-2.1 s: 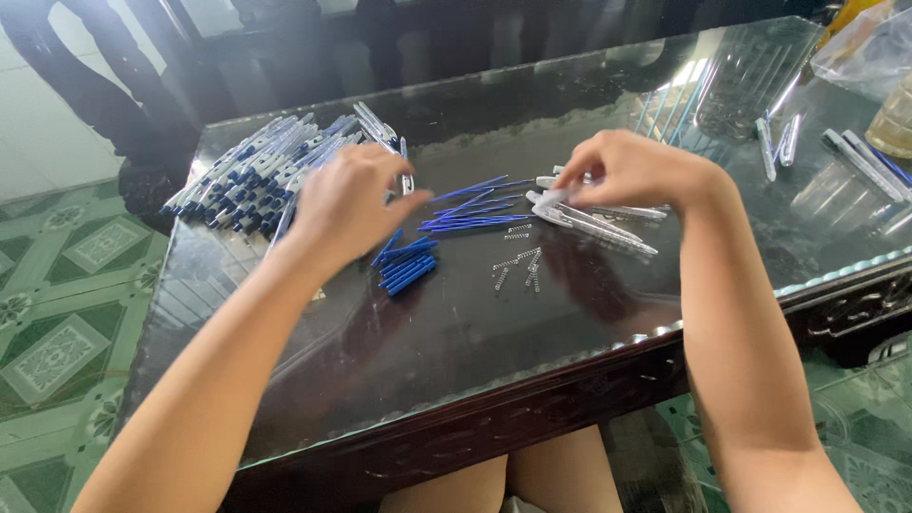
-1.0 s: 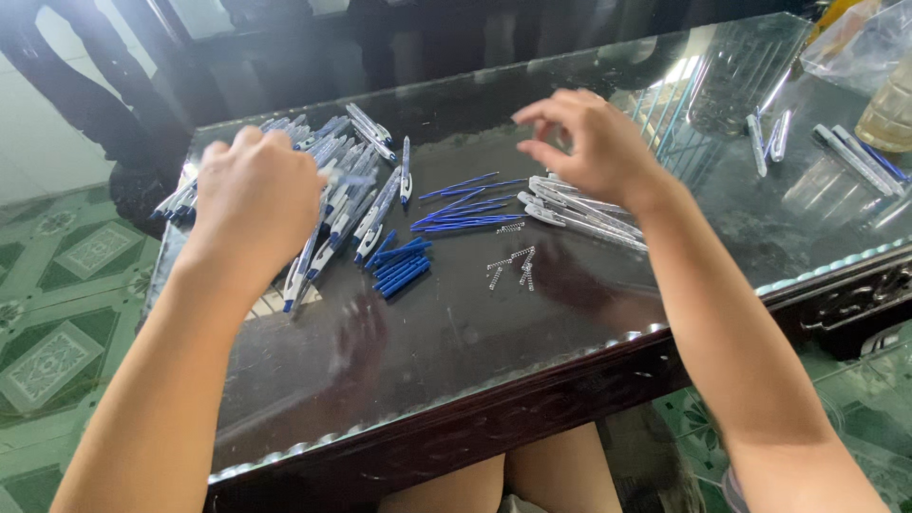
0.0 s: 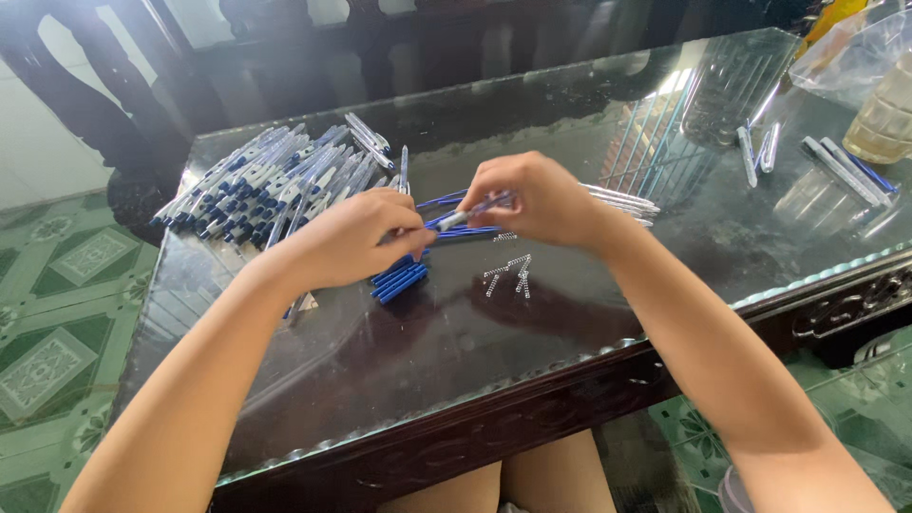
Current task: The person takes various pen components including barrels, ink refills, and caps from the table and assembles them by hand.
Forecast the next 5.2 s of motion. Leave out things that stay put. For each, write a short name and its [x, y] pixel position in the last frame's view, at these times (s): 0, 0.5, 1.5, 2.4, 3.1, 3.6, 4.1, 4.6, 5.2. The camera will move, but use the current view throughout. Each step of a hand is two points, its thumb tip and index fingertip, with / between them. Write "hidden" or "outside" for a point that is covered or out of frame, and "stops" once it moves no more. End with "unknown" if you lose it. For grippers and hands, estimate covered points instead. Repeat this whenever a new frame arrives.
clear pen barrel with white clip: [475, 211] [524, 172] [543, 210] [558, 182] [573, 186] hidden hidden hidden hidden
blue pen plunger: [429, 228] [391, 255] hidden hidden hidden hidden hidden hidden hidden
blue ink refill: hidden [524, 172] [441, 206] [450, 225] hidden hidden hidden hidden hidden
left hand: [423, 238]/[410, 262] [390, 266]/[375, 272] [423, 210]/[418, 211] [421, 248]/[412, 251] [354, 254]/[338, 258] [338, 248]/[311, 254] [431, 202]/[420, 205] [435, 206]/[410, 223] [426, 218]/[424, 257]
right hand: [467, 225]/[469, 218] [525, 185]/[519, 178] [549, 215]/[536, 216] [561, 191]/[553, 181] [553, 184]/[550, 176] [547, 169]/[539, 159] [472, 195]/[478, 217] [471, 218]/[472, 220] [489, 205]/[489, 196]

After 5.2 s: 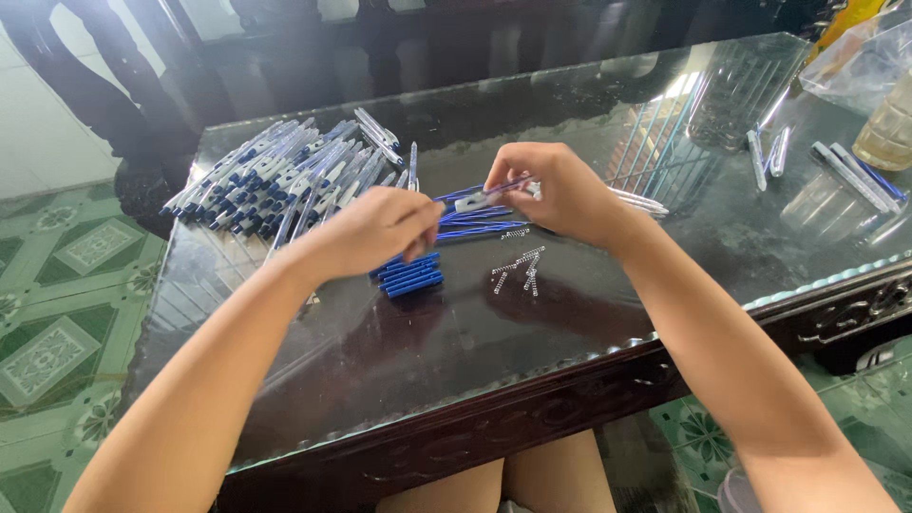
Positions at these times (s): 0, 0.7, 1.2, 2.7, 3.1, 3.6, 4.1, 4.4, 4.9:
clear pen barrel with white clip: [492, 194] [535, 159] [513, 195] [558, 188] hidden hidden hidden hidden hidden
clear pen barrel with white clip: hidden hidden hidden hidden [443, 147] [481, 188] [477, 207] [487, 202] [485, 207]
blue pen plunger: [442, 209] [393, 251] hidden hidden hidden hidden hidden hidden hidden
blue ink refill: hidden [540, 157] [462, 209] hidden hidden hidden hidden hidden hidden
left hand: [433, 212]/[430, 252] [383, 267]/[361, 274] [434, 214]/[431, 220] [375, 233]/[351, 241] [364, 175]/[387, 174] [442, 185]/[417, 201] [440, 210]/[419, 230] [447, 204]/[427, 218] [449, 218]/[420, 220]
right hand: [495, 201]/[496, 192] [539, 167]/[534, 158] [513, 211]/[515, 202] [556, 180]/[549, 172] [505, 174]/[503, 114] [483, 187]/[485, 201] [472, 208]/[475, 217] [488, 193]/[502, 222] [480, 204]/[492, 222]

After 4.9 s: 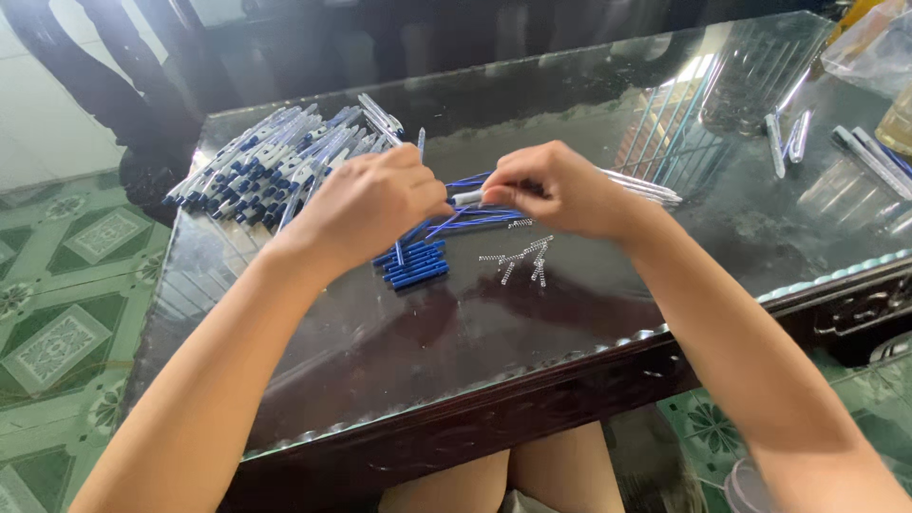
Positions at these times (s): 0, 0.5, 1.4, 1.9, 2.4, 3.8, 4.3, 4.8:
clear pen barrel with white clip: [489, 195] [504, 182] [518, 188] [554, 196] [566, 196] hidden hidden hidden
clear pen barrel with white clip: hidden hidden hidden hidden hidden [417, 165] [479, 170] [482, 184]
blue ink refill: hidden [509, 180] [497, 198] [427, 196] hidden hidden hidden hidden
left hand: [453, 207]/[422, 209] [445, 202]/[421, 224] [459, 231]/[446, 207] [406, 199]/[403, 200] [420, 190]/[422, 186] [377, 179]/[380, 174] [455, 170]/[445, 172] [443, 193]/[419, 201]
right hand: [484, 193]/[496, 210] [488, 198]/[496, 187] [503, 215]/[509, 198] [549, 210]/[541, 199] [576, 200]/[558, 198] [469, 247]/[479, 233] [474, 179]/[466, 178] [482, 187]/[482, 195]

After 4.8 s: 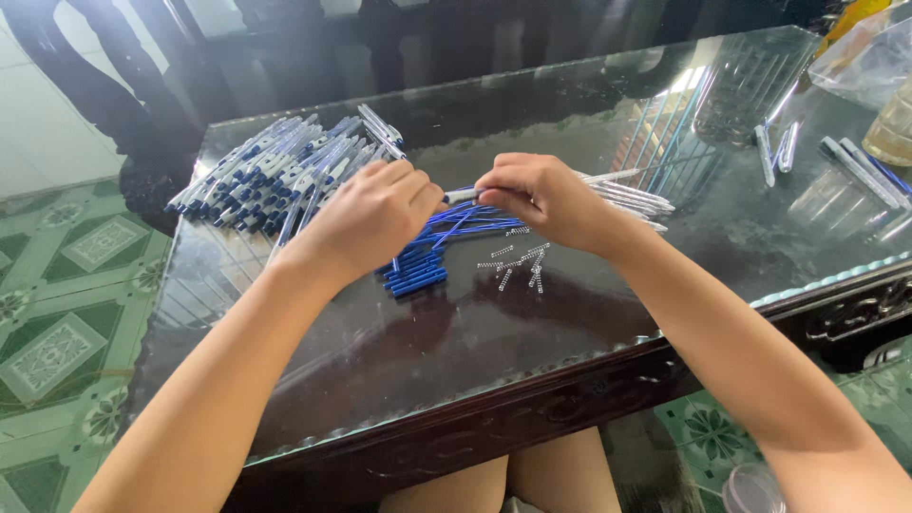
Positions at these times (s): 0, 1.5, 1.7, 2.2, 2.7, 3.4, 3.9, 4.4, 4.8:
clear pen barrel with white clip: [480, 192] [501, 200] [496, 199] [536, 201] [563, 162] hidden hidden hidden hidden
clear pen barrel with white clip: hidden hidden hidden hidden hidden [458, 161] [480, 189] [488, 193] [539, 158]
blue pen plunger: hidden hidden hidden hidden hidden hidden hidden [432, 202] [413, 211]
blue ink refill: hidden [486, 210] [478, 211] [441, 198] hidden hidden hidden hidden hidden
left hand: [443, 201]/[419, 208] [446, 251]/[426, 234] [475, 230]/[465, 239] [417, 205]/[413, 202] [351, 244]/[297, 257] [406, 172]/[394, 178] [424, 181]/[400, 205] [427, 200]/[400, 233] [388, 214]/[383, 251]
right hand: [481, 195]/[481, 203] [507, 189]/[503, 194] [503, 190]/[503, 195] [544, 200]/[536, 202] [581, 171]/[573, 168] [494, 172]/[495, 104] [483, 186]/[500, 203] [483, 206]/[488, 203] [534, 164]/[539, 156]

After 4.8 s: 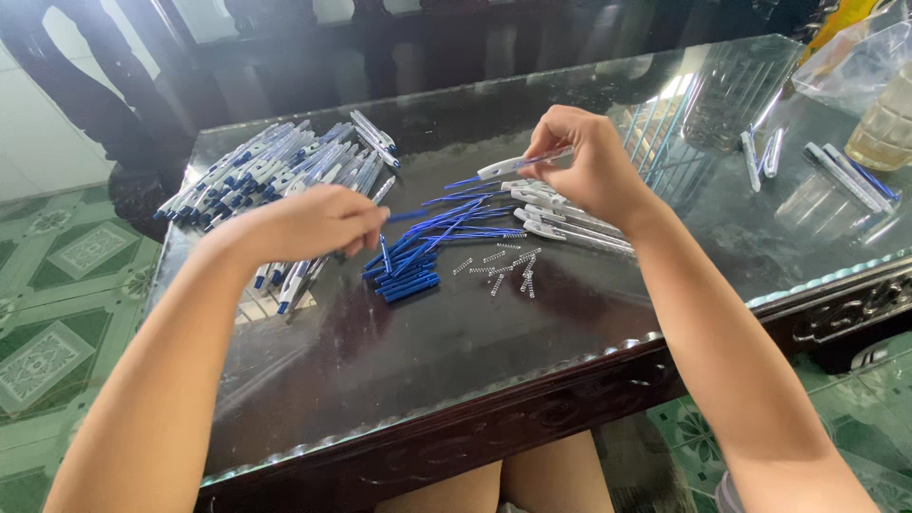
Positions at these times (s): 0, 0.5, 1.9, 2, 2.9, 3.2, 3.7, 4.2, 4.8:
clear pen barrel with white clip: [524, 162] [509, 188] [538, 207] [544, 178] [526, 162] stops
clear pen barrel with white clip: hidden hidden hidden hidden [392, 185] [470, 190] [472, 211] [480, 200] [513, 201]
blue pen plunger: hidden hidden hidden hidden hidden hidden [427, 209] [430, 207] [399, 216]
blue ink refill: [527, 161] [487, 201] [420, 206] [430, 204] hidden hidden hidden hidden hidden
left hand: [378, 218]/[374, 255] [448, 228]/[434, 220] [381, 215]/[384, 210] [392, 207]/[392, 197] [367, 180]/[355, 186] [436, 196]/[437, 191] [424, 207]/[405, 214] [426, 207]/[414, 239] [382, 217]/[381, 233]
right hand: [523, 169]/[528, 160] [516, 192]/[515, 184] [550, 205]/[546, 206] [559, 177]/[553, 175] [519, 153]/[520, 127] [469, 192]/[459, 190] [478, 209]/[479, 225] [474, 213]/[474, 210] [513, 212]/[503, 208]

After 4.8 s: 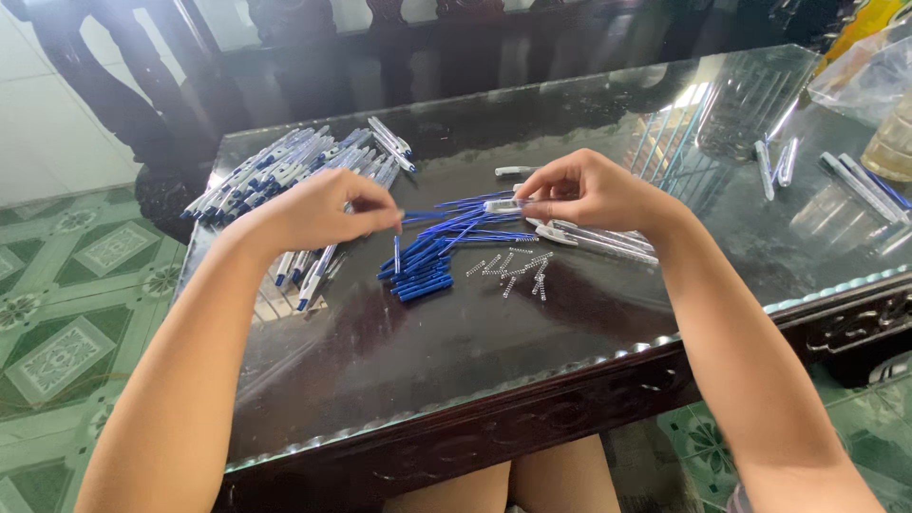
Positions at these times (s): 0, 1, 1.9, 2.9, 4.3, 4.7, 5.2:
clear pen barrel with white clip: [526, 205] [553, 203] [576, 172] hidden hidden hidden hidden
clear pen barrel with white clip: hidden hidden hidden [432, 196] [539, 191] [528, 211] [555, 215]
blue ink refill: [513, 207] [445, 228] hidden hidden hidden hidden hidden
blue ink refill: hidden hidden hidden hidden hidden [483, 218] [454, 209]
left hand: [398, 219]/[397, 235] [401, 232]/[398, 232] [336, 286]/[305, 262] [403, 196]/[396, 210] [414, 269]/[395, 272] [462, 227]/[448, 232] [424, 213]/[414, 207]
right hand: [525, 216]/[515, 212] [549, 214]/[544, 208] [584, 180]/[577, 173] [426, 212]/[420, 206] [518, 212]/[500, 201] [516, 236]/[496, 222] [554, 238]/[536, 229]

